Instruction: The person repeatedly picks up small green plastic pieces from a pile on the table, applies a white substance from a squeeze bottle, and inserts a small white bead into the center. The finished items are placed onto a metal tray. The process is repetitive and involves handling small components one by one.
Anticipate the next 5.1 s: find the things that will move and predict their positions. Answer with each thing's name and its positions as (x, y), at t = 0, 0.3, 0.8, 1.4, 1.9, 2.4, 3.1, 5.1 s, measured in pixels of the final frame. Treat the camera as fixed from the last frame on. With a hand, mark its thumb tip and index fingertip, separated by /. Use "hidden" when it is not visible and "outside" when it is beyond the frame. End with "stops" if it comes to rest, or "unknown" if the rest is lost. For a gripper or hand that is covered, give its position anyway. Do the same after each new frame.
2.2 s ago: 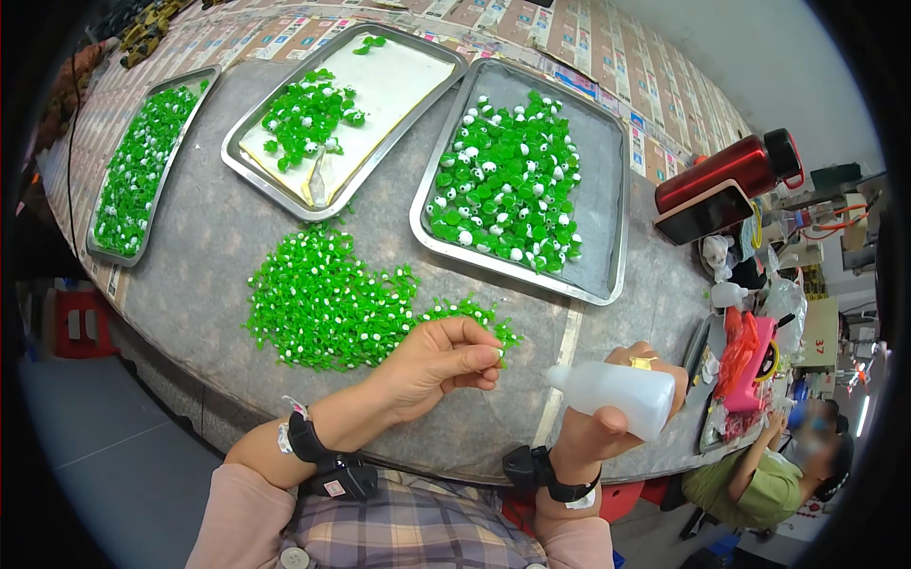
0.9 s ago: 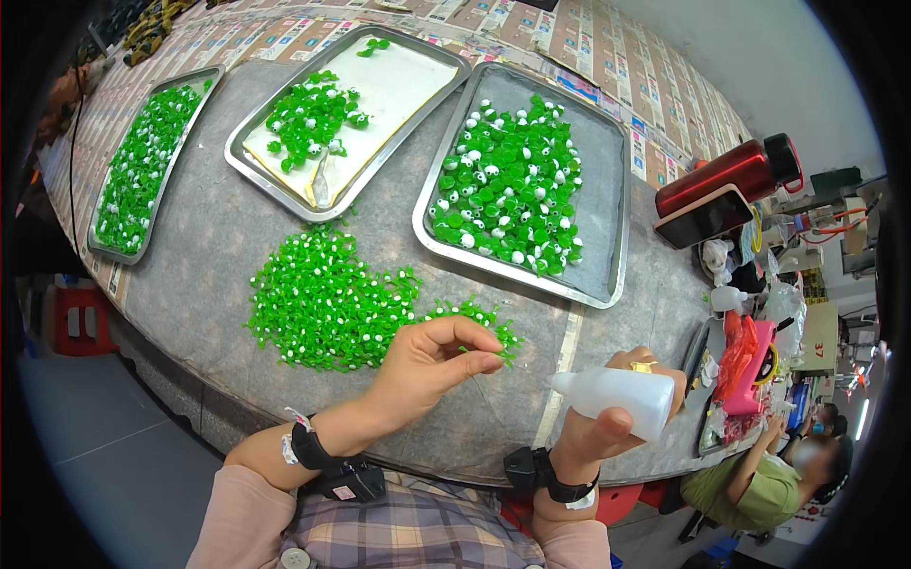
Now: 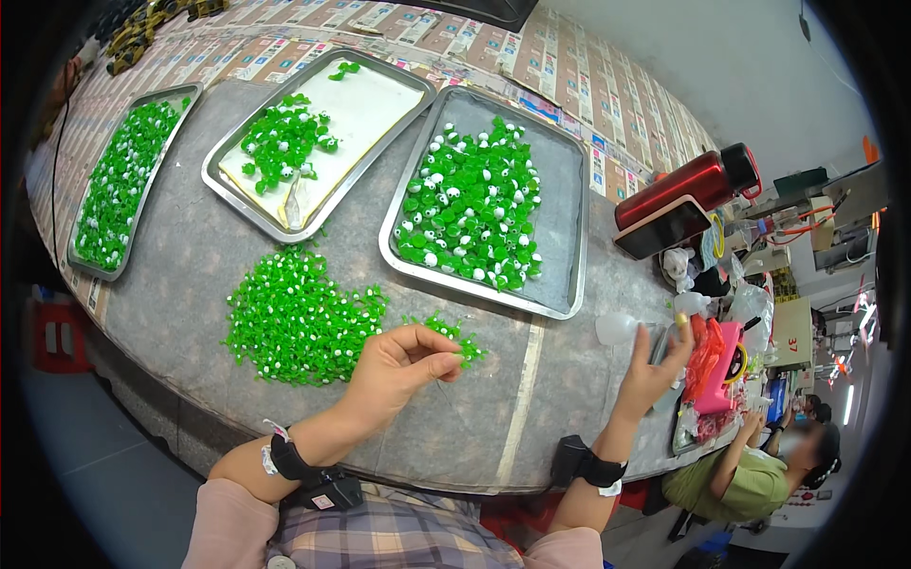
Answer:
translucent white squeeze bottle: (616, 330) (616, 330) (616, 330) (616, 330) (616, 330) (616, 330) (616, 330) (569, 397)
white and green bead: hidden (542, 274) (484, 363) (482, 360) (479, 368) hidden hidden hidden
small green plastic piece: hidden hidden hidden hidden hidden hidden (496, 356) (466, 368)
left hand: (453, 358)/(453, 350) (454, 353)/(455, 349) (463, 371)/(468, 363) (452, 355)/(457, 350) (460, 376)/(459, 364) (398, 286)/(404, 282) (451, 349)/(465, 338) (455, 363)/(455, 361)
right hand: (653, 328)/(682, 319) (545, 288)/(551, 272) (482, 374)/(482, 349) (490, 368)/(500, 351) (487, 374)/(486, 348) (508, 342)/(512, 326) (504, 367)/(512, 350) (541, 426)/(590, 377)

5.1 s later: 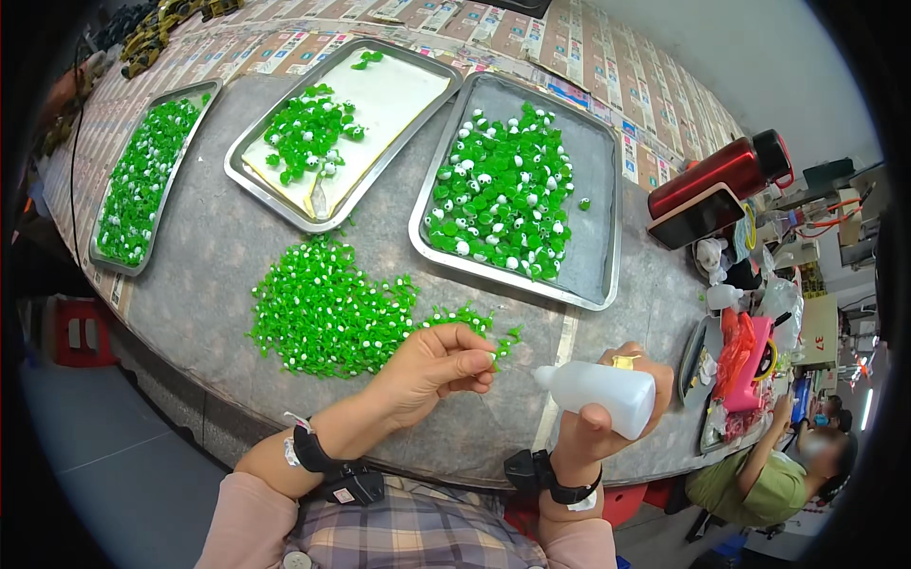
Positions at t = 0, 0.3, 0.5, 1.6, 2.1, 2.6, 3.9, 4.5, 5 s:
translucent white squeeze bottle: (601, 391) (592, 390) (608, 389) (675, 357) (648, 336) stops
white and green bead: (584, 203) (584, 203) (584, 203) (584, 203) (584, 203) (597, 203) (504, 353) hidden hidden
left hand: (484, 355)/(484, 353) (484, 354)/(485, 354) (484, 352)/(484, 356) (481, 354)/(483, 344) (481, 353)/(483, 342) (476, 343)/(480, 334) (483, 355)/(483, 346) (426, 273)/(434, 270) (458, 310)/(478, 300)
right hand: (572, 422)/(623, 370) (559, 415)/(616, 366) (586, 417)/(629, 367) (677, 367)/(682, 342) (673, 326)/(695, 312) (594, 211)/(605, 201) (507, 363)/(513, 338) (527, 343)/(529, 327) (526, 336)/(530, 320)

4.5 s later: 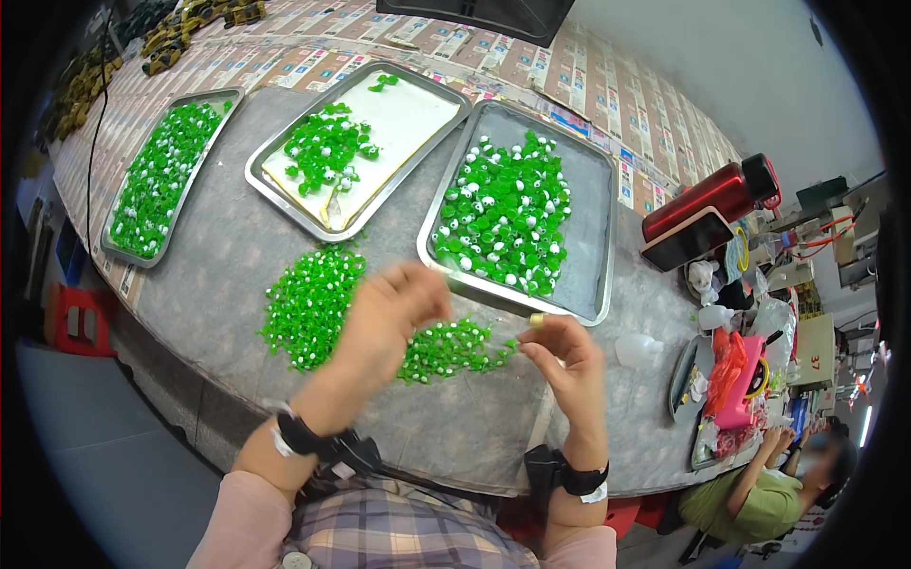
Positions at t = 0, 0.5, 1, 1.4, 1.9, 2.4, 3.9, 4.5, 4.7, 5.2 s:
translucent white squeeze bottle: (638, 351) (638, 351) (638, 351) (638, 351) (661, 372) (590, 390) (642, 384) (636, 350) stops
small green plastic piece: hidden (510, 342) (512, 394) (499, 360) stops
left hand: (432, 283)/(440, 281) (460, 317)/(478, 310) (502, 398)/(515, 381) (486, 361)/(494, 351) (481, 356)/(491, 352) (484, 357)/(487, 356) (483, 361)/(488, 351) (479, 350)/(483, 343) (476, 349)/(480, 341) (481, 355)/(489, 348)
right hand: (522, 352)/(524, 337) (521, 347)/(525, 333) (519, 390)/(524, 369) (663, 352)/(684, 342) (657, 396)/(677, 356) (548, 415)/(610, 368) (646, 384)/(661, 356) (655, 346)/(680, 334) (568, 306)/(579, 291) (519, 347)/(521, 322)

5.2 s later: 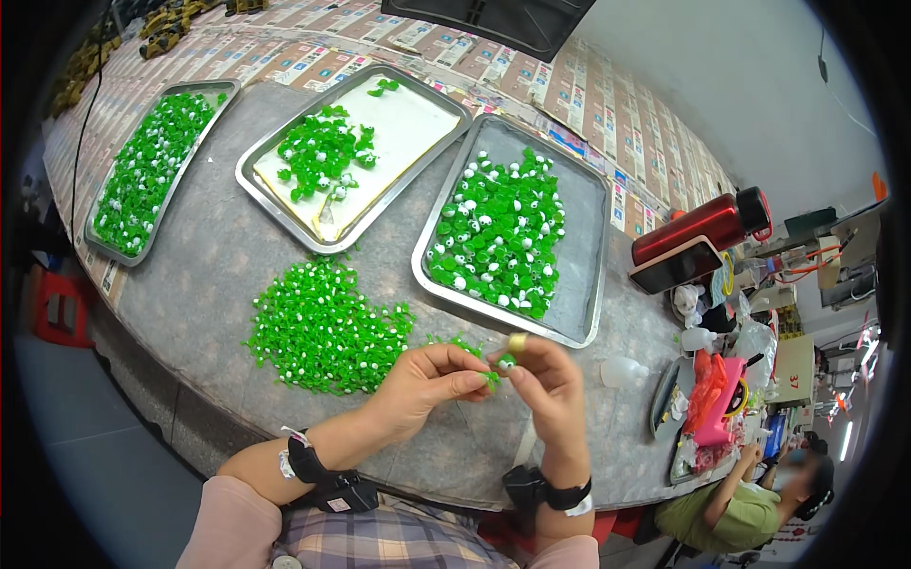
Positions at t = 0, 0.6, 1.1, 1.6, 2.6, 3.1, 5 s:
translucent white squeeze bottle: (622, 374) (622, 374) (622, 374) (622, 374) (622, 374) (653, 375) (586, 416)
white and green bead: (507, 361) (501, 376) (498, 383) hidden hidden hidden hidden
left hand: (475, 376)/(484, 370) (475, 370)/(482, 366) (482, 389)/(482, 378) (416, 272)/(423, 267) (482, 391)/(492, 378) (475, 382)/(487, 373) (472, 381)/(478, 372)
right hand: (513, 370)/(517, 344) (506, 385)/(514, 367) (505, 388)/(501, 367) (527, 367)/(530, 353) (611, 387)/(630, 376) (642, 378)/(652, 360) (577, 438)/(603, 400)

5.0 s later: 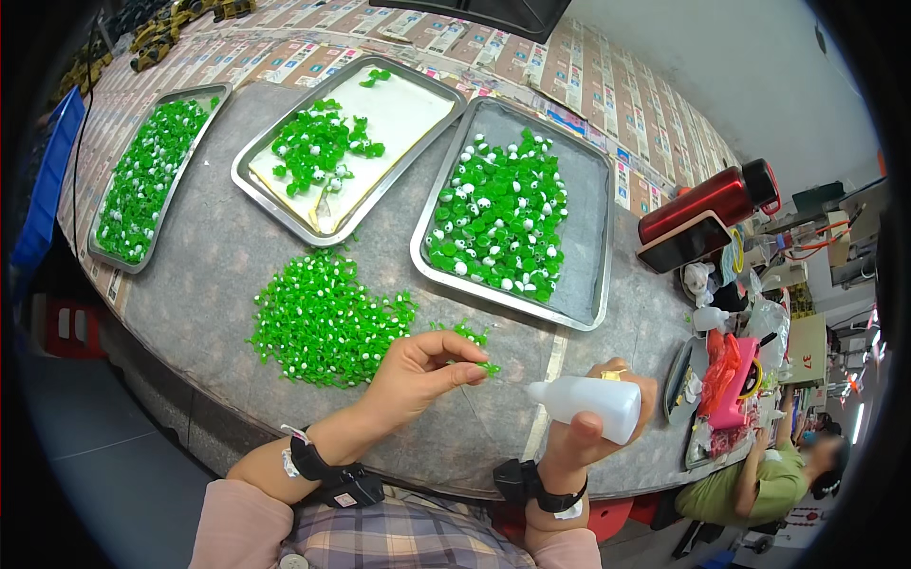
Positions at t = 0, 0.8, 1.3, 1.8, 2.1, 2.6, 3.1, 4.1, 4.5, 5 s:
translucent white squeeze bottle: (589, 404) (636, 358) stops
white and green bead: hidden hidden (543, 278) (506, 373) (506, 372) (507, 371) (499, 373) (433, 182) (413, 123) (413, 123)
small green plastic piece: hidden hidden hidden hidden hidden hidden hidden (489, 366) (502, 388) (479, 357)
left hand: (475, 370)/(480, 359) (475, 365)/(480, 354) (473, 358)/(476, 350) (480, 376)/(489, 368) (478, 372)/(487, 365) (476, 366)/(480, 361) (479, 375)/(480, 366) (402, 268)/(423, 256) (490, 390)/(503, 378) (465, 356)/(478, 349)
right hand: (582, 427)/(611, 386) (636, 359)/(653, 341) (548, 283)/(558, 269) (502, 386)/(500, 356) (502, 388)/(506, 363) (510, 381)/(516, 355) (504, 378)/(504, 359) (502, 371)/(508, 356) (509, 394)/(515, 388) (630, 364)/(661, 345)

